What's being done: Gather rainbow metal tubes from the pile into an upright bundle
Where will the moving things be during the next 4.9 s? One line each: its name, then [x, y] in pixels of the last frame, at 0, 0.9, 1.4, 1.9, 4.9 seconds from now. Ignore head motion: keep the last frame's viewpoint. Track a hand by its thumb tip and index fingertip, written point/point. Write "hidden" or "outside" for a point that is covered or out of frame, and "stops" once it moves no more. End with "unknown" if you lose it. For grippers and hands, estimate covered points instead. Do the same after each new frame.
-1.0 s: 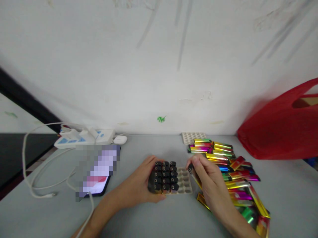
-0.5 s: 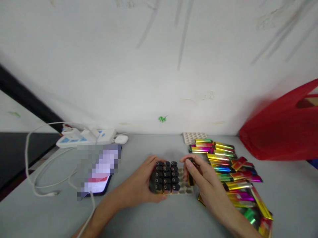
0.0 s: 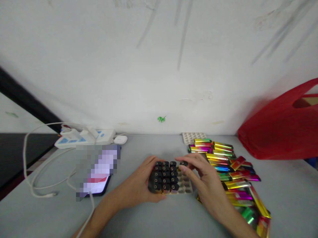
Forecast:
magenta and gold metallic tube with black cap: hidden hidden [196, 156] [189, 159] hidden
right hand: [181, 165]/[175, 160] [201, 159]/[193, 147] [201, 161]/[189, 153] [192, 162]/[183, 154] unknown

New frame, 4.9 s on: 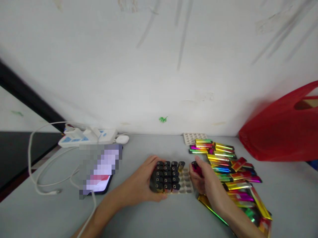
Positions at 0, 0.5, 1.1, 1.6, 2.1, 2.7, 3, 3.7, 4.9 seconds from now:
magenta and gold metallic tube with black cap: hidden hidden [194, 167] [186, 169] [182, 170] stops
green and gold metallic tube with black cap: [199, 151] [199, 151] [199, 151] [199, 151] [199, 151] [199, 151] [196, 157] [196, 158] [200, 168]

